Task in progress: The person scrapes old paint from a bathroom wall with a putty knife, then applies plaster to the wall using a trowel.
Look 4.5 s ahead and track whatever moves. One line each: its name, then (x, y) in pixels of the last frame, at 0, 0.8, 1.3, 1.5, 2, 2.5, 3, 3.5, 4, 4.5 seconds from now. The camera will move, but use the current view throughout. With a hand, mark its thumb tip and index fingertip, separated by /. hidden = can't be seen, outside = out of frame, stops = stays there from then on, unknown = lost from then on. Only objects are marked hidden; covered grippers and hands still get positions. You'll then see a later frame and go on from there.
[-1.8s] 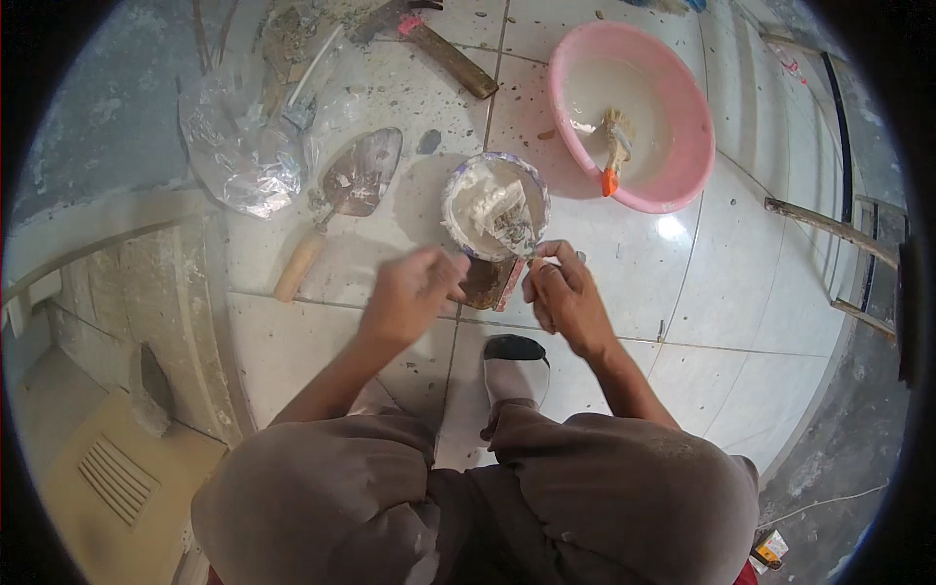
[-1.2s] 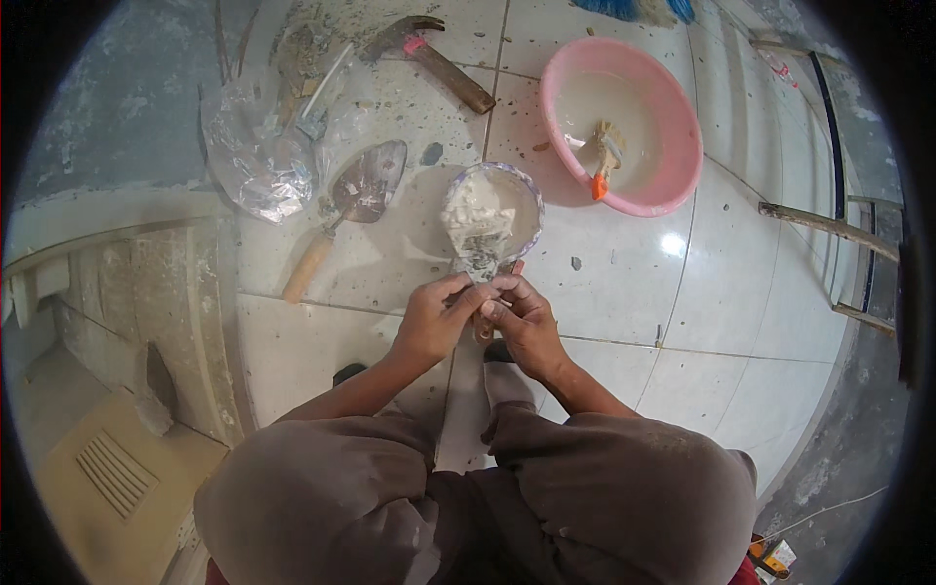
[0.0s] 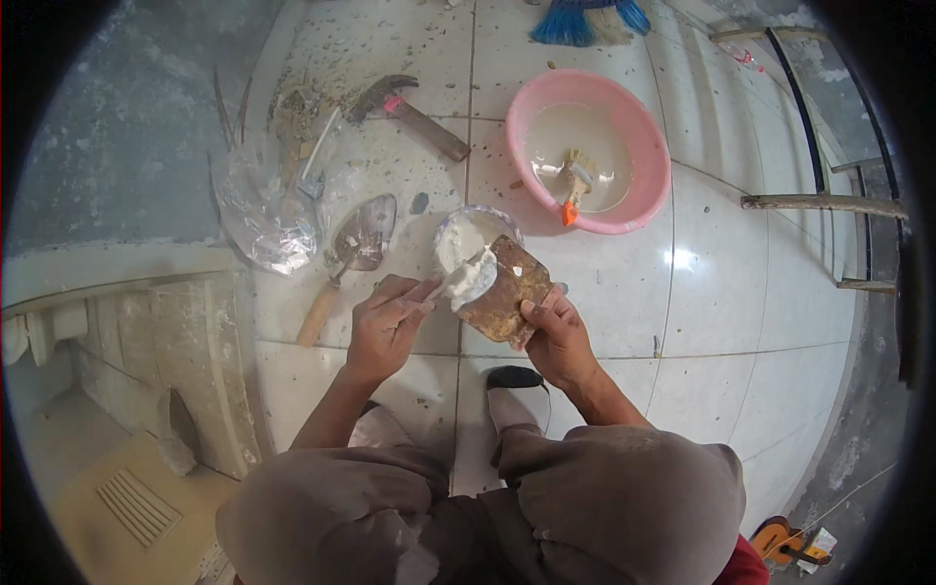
putty knife with wooden handle: (446, 285) (384, 258) (371, 245) (368, 241) (369, 242) hidden hidden hidden hidden hidden
wide rusty scraper with red grip: (506, 292) (487, 293) (477, 271) (469, 272) (446, 254) outside hidden hidden hidden hidden
left hand: (427, 304)/(434, 290) (349, 274)/(375, 244) (382, 271)/(366, 254) (385, 281)/(381, 264) (342, 263)/(356, 244) unknown
right hand: (529, 299)/(521, 294) (508, 295)/(486, 267) (497, 276)/(484, 253) (489, 277)/(475, 254) (465, 254)/(445, 228) outside unknown

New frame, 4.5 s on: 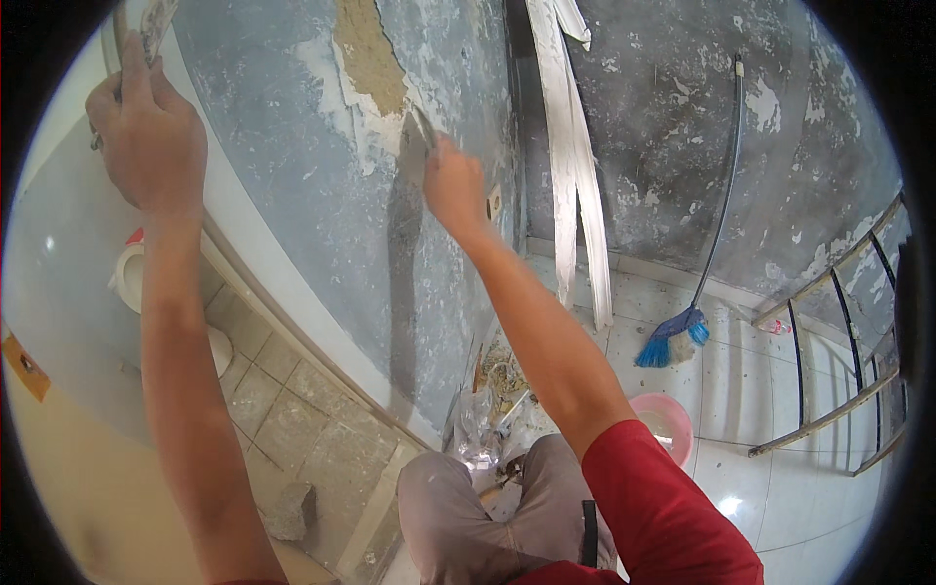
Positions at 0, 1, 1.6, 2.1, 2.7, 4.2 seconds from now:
putty knife with wooden handle: (149, 32) (147, 42) hidden hidden (470, 443) (491, 443)
wide rusty scraper with red grip: (424, 130) (439, 208) (433, 220) (487, 227) (520, 399) (548, 398)
left hand: (159, 66)/(146, 35) (156, 67)/(148, 36) (134, 82)/(126, 49) (301, 248)/(295, 222) (463, 447)/(480, 458) (484, 452)/(495, 458)
right hand: (437, 157)/(437, 140) (442, 223)/(441, 204) (435, 219)/(430, 211) (507, 231)/(501, 223) (539, 395)/(528, 387) (562, 404)/(569, 418)

